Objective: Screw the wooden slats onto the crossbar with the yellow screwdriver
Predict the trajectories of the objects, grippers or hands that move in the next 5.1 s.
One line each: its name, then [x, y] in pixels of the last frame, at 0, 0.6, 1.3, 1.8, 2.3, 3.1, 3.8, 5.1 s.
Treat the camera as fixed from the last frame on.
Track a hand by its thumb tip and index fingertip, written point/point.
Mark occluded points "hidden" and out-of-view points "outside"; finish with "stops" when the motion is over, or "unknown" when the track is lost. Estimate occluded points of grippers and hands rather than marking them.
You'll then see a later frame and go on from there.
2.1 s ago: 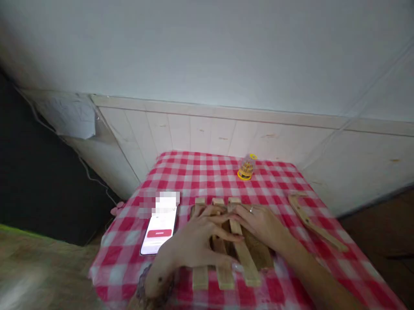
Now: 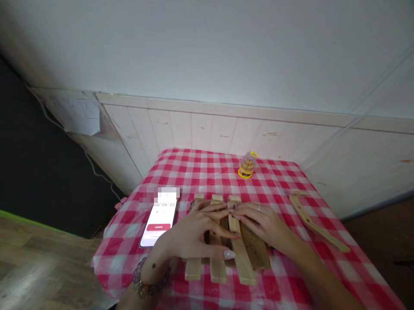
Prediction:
yellow and black screwdriver: hidden hidden hidden hidden hidden [278, 246] [248, 199] [249, 200]
right hand: [238, 211]/[230, 215] [238, 212]/[230, 217] [238, 212]/[230, 219] [238, 214]/[229, 219] [237, 216]/[227, 218] [284, 246]/[280, 249] [247, 192]/[248, 180] [249, 196]/[249, 185]

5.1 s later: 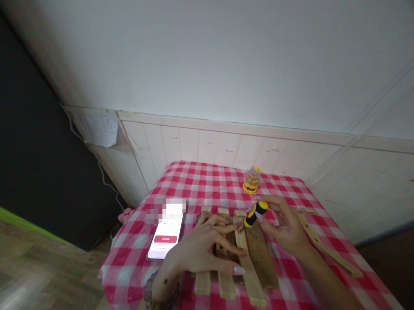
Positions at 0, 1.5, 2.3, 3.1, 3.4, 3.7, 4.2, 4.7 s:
right hand: [254, 211]/[253, 200] [257, 211]/[250, 204] [256, 208]/[257, 202] [260, 204]/[253, 203] [259, 206]/[251, 206] [270, 203]/[250, 201] [258, 204]/[256, 202] [263, 204]/[248, 201]

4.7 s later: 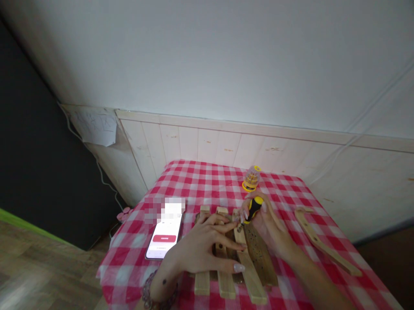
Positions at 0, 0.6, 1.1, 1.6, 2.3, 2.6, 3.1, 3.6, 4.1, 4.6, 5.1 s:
right hand: [263, 203]/[247, 200] [268, 201]/[249, 195] [259, 207]/[250, 204] [262, 205]/[250, 202] [267, 203]/[247, 200] [259, 209]/[250, 206] [263, 205]/[247, 207] [265, 207]/[254, 202] [257, 212]/[254, 208] [264, 206]/[247, 207] [266, 203]/[250, 202]

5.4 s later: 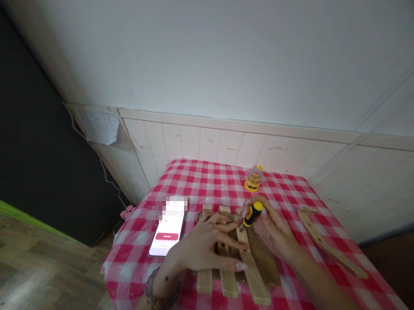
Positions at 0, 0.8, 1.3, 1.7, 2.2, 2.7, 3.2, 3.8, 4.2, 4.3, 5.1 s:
right hand: [261, 208]/[247, 205] [259, 212]/[247, 207] [259, 208]/[256, 200] [261, 210]/[251, 209] [270, 204]/[252, 206] [260, 212]/[256, 207] [261, 212]/[249, 207] [267, 205]/[249, 201] [262, 212]/[259, 207] stops

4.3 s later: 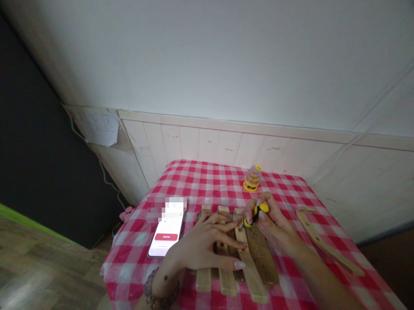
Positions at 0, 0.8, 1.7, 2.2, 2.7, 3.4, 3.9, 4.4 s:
right hand: [259, 211]/[257, 209] [259, 209]/[256, 209] [257, 208]/[254, 208] [258, 212]/[247, 210] [268, 205]/[245, 203] [255, 213]/[249, 208] [259, 214]/[242, 200] [257, 208]/[251, 204]

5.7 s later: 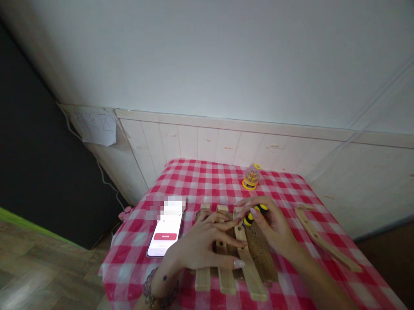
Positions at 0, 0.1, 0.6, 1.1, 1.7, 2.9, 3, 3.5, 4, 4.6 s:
right hand: [252, 209]/[245, 205] [257, 213]/[243, 201] [250, 210]/[249, 207] [252, 206]/[252, 211] [259, 208]/[244, 205] [259, 214]/[242, 205] [256, 214]/[243, 205] [249, 206]/[248, 205] [255, 209]/[243, 195] [251, 207]/[251, 214]

